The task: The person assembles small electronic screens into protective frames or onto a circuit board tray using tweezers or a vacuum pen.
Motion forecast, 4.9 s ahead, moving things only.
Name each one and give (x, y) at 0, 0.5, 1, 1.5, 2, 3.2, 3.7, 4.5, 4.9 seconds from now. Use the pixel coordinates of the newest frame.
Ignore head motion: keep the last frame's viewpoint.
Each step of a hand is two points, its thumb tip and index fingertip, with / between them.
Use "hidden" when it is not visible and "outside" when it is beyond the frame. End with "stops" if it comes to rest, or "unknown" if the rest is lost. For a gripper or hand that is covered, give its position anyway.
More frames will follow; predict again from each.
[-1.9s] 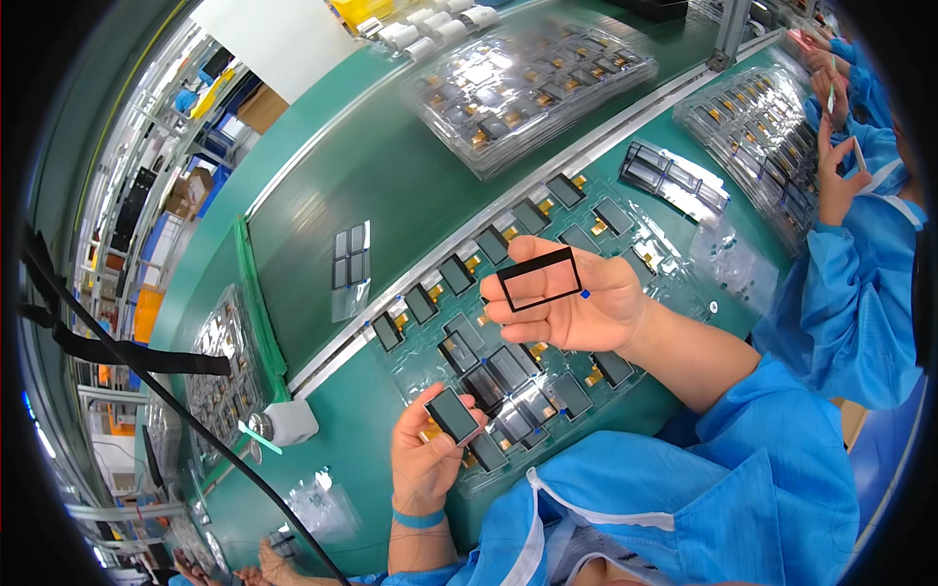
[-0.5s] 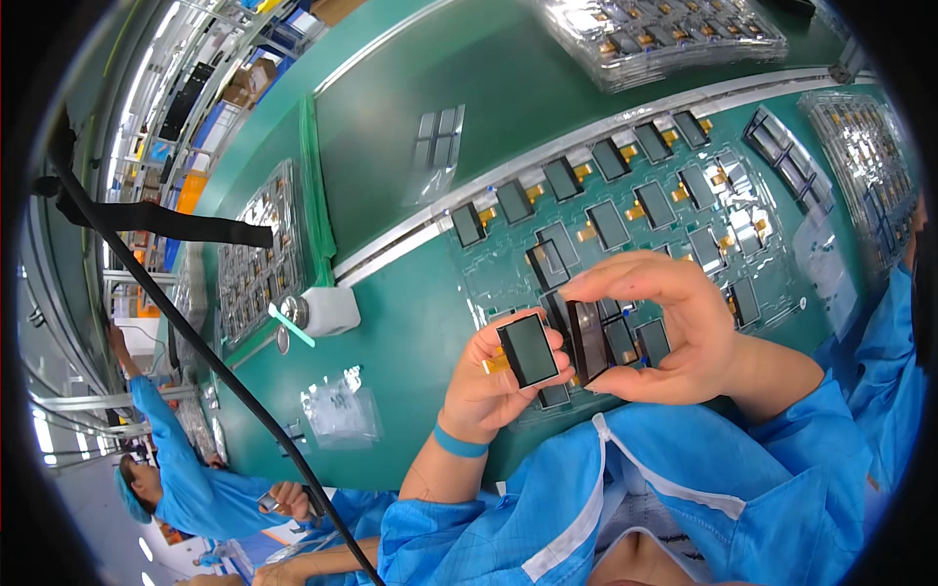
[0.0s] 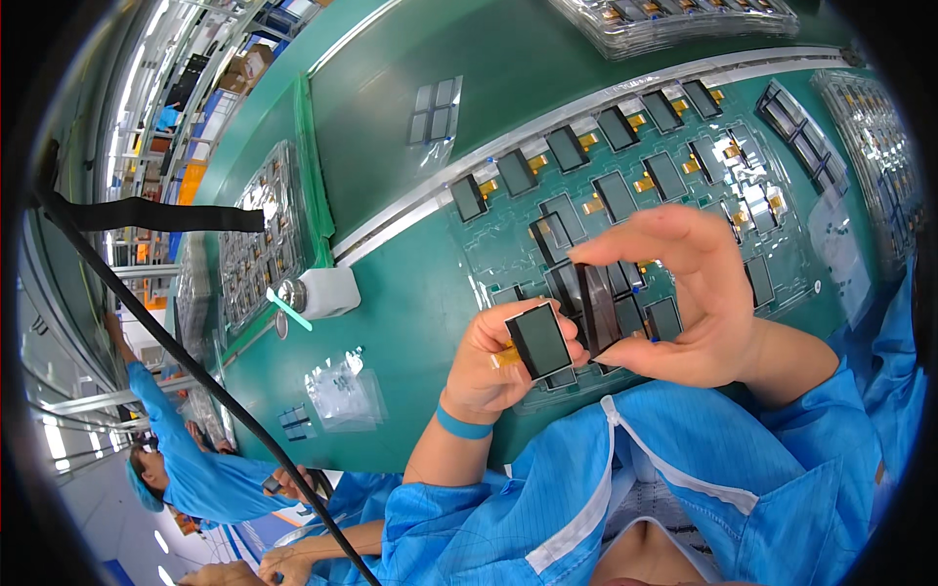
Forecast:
small LCD screen with orange flex cable: (538, 341) (556, 339) (561, 338) (562, 336) (558, 336) (546, 347) (557, 371) stops
black rectangular frame with clear film: (595, 308) (562, 338) (563, 337) (562, 335) (560, 336) (546, 347) (557, 371) stops
left hand: (521, 378)/(551, 303) (547, 367)/(573, 297) (550, 372)/(571, 292) (551, 370)/(574, 288) (546, 368)/(573, 295) (514, 398)/(532, 300) (525, 400)/(558, 309) (521, 404)/(564, 329) (517, 402)/(564, 326)
right hand: (609, 360)/(641, 206) (583, 361)/(571, 283) (584, 356)/(566, 282) (583, 356)/(568, 283) (583, 359)/(569, 285) (598, 374)/(604, 366) (599, 330)/(614, 325) (606, 296)/(613, 294) (611, 283)/(608, 281)

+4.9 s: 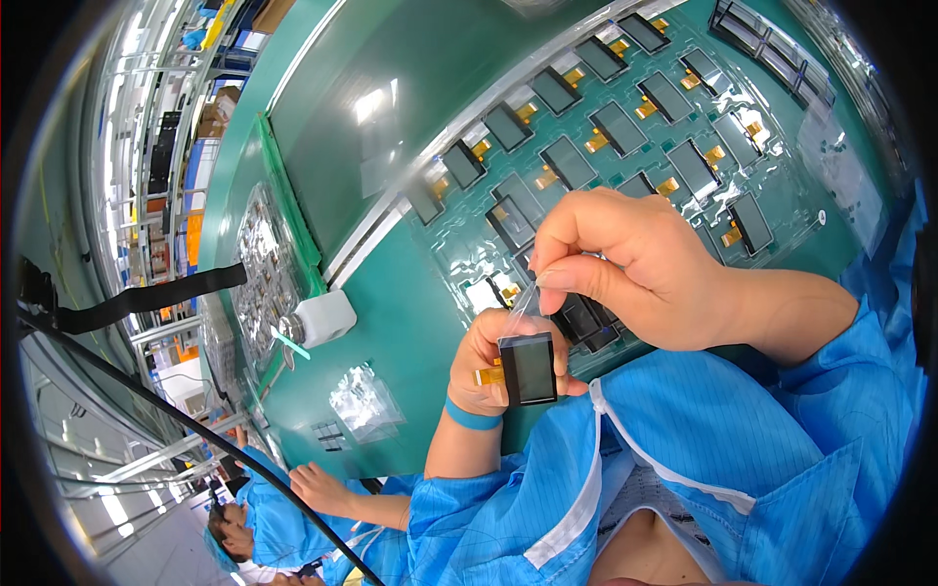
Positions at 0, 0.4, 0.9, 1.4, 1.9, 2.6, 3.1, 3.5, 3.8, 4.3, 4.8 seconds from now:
small LCD screen with orange flex cable: (528, 369) (529, 368) (525, 362) (497, 328) (524, 325) (530, 321) (533, 323) (540, 318) (540, 318) (542, 313) (542, 310)
black rectangular frame with clear film: (528, 369) (529, 368) (525, 362) (497, 328) (524, 325) (531, 320) (535, 323) (541, 318) (542, 317) (544, 313) (543, 310)
left hand: (496, 400)/(532, 316) (502, 399)/(524, 316) (496, 394)/(515, 310) (480, 361)/(486, 274) (514, 372)/(517, 282) (532, 362)/(513, 276) (529, 357)/(515, 284) (540, 348)/(529, 305) (539, 348)/(530, 307) (540, 342)/(532, 305) (545, 335)/(535, 301)
right hand: (556, 270)/(553, 268) (563, 284)/(556, 284) (564, 313)/(540, 293) (583, 418)/(529, 366) (562, 352)/(555, 318) (565, 341)/(559, 312) (563, 349)/(549, 308) (568, 339)/(550, 307) (564, 339)/(556, 310) (565, 333)/(559, 311) (566, 326)/(551, 303)

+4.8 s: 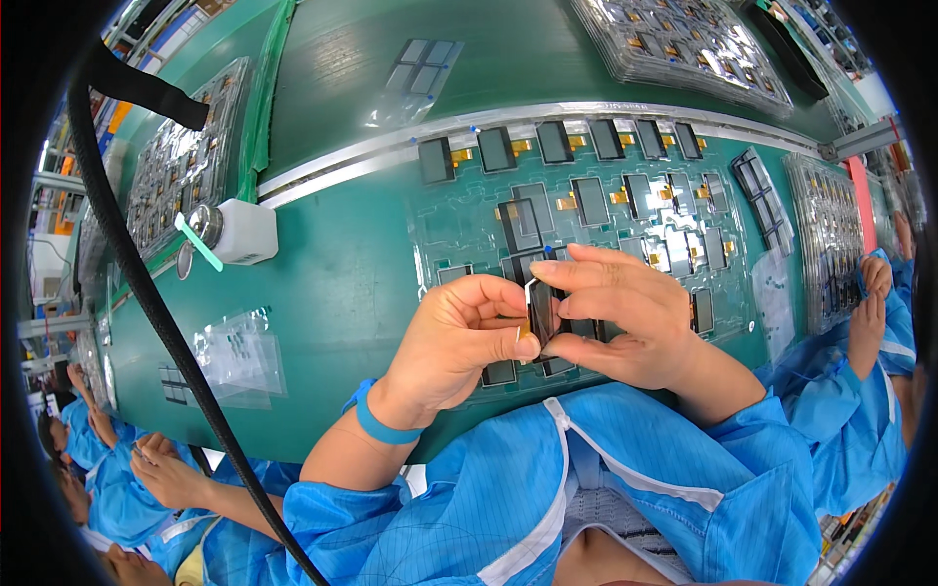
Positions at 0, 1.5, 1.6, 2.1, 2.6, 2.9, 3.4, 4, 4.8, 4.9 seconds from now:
small LCD screen with orange flex cable: (539, 315) (534, 302) (533, 302) (525, 301) (533, 295) (496, 289) (508, 303) (527, 326) stops
black rectangular frame with clear film: (541, 315) (535, 302) (535, 302) (527, 301) (533, 295) (496, 289) (508, 303) (527, 326) stops
left hand: (529, 342)/(528, 305) (524, 328)/(528, 293) (523, 327)/(527, 292) (518, 326)/(522, 287) (518, 315)/(523, 273) (486, 311)/(498, 259) (490, 321)/(517, 268) (509, 341)/(529, 267) (503, 346)/(540, 276) (504, 340)/(537, 273)
right hand: (555, 338)/(568, 309) (554, 329)/(563, 265) (555, 329)/(562, 266) (546, 338)/(550, 264) (547, 330)/(564, 265) (552, 333)/(560, 301) (568, 342)/(566, 334) (585, 291)/(582, 298) (606, 257)/(596, 266) (611, 253)/(599, 258)

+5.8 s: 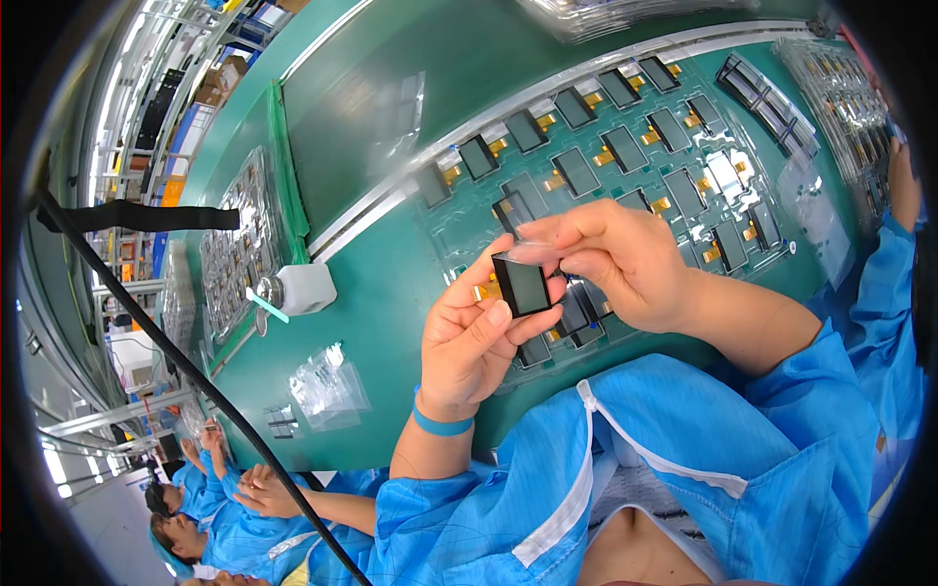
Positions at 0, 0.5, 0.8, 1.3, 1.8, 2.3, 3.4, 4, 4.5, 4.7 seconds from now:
small LCD screen with orange flex cable: (522, 284) (515, 284) (482, 275) (436, 263) (460, 230) (469, 224) stops
black rectangular frame with clear film: (522, 284) (515, 284) (482, 275) (436, 263) (460, 230) (469, 224) stops
clear sheet of black frames: (564, 290) (564, 290) (564, 290) (564, 290) (564, 290) (564, 290) (563, 270) (651, 235) stops
small LCD screen with orange flex cable: (525, 198) (525, 198) (525, 198) (525, 198) (525, 198) (525, 198) (525, 198) (525, 198) (559, 190) (572, 198)
right hand: (566, 252)/(553, 237) (557, 288)/(531, 238) (553, 307)/(523, 246) (557, 334)/(531, 321) (618, 168)/(592, 147) (596, 158)/(577, 137) (550, 224)/(545, 192) (633, 182)/(622, 154) (569, 201)/(571, 149) (564, 189)/(563, 156)

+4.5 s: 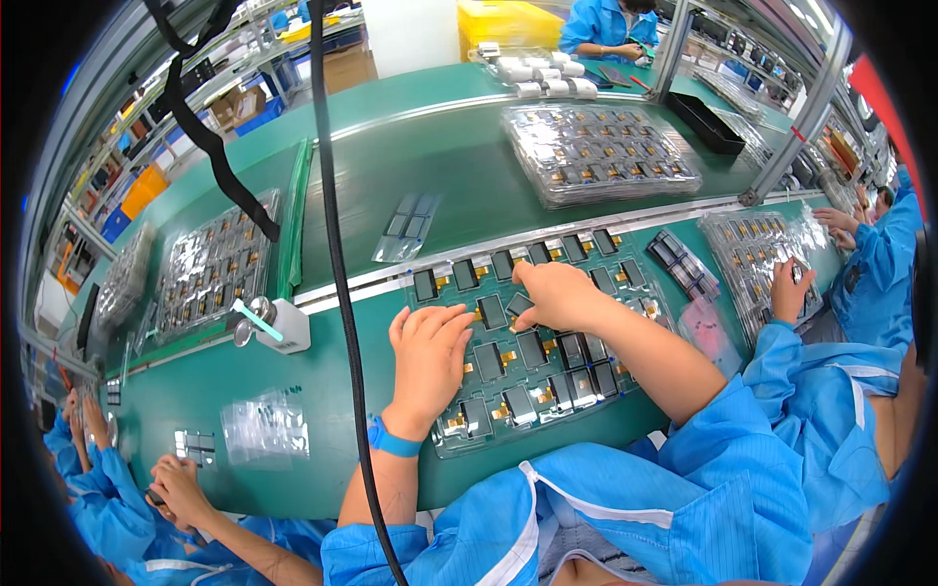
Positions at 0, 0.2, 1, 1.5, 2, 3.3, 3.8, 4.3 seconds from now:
clear sheet of black frames: (583, 359) (583, 359) (583, 359) (583, 359) (583, 359) (565, 360) (546, 368) (561, 370)
small LCD screen with orange flex cable: (523, 308) (533, 313) (515, 349) (491, 355) (437, 340) (508, 362) (531, 385) (576, 407)
left hand: (464, 335)/(470, 318) (460, 332)/(466, 315) (474, 383)/(478, 321) (464, 383)/(467, 323) (412, 348)/(416, 303) (482, 390)/(497, 336) (514, 427)/(525, 358) (536, 445)/(560, 376)
right hand: (521, 323)/(530, 286) (521, 312)/(524, 289) (522, 357)/(519, 338) (522, 385)/(522, 382) (727, 290)/(725, 286) (558, 319)/(551, 301) (545, 361)/(539, 325) (577, 365)/(565, 349)

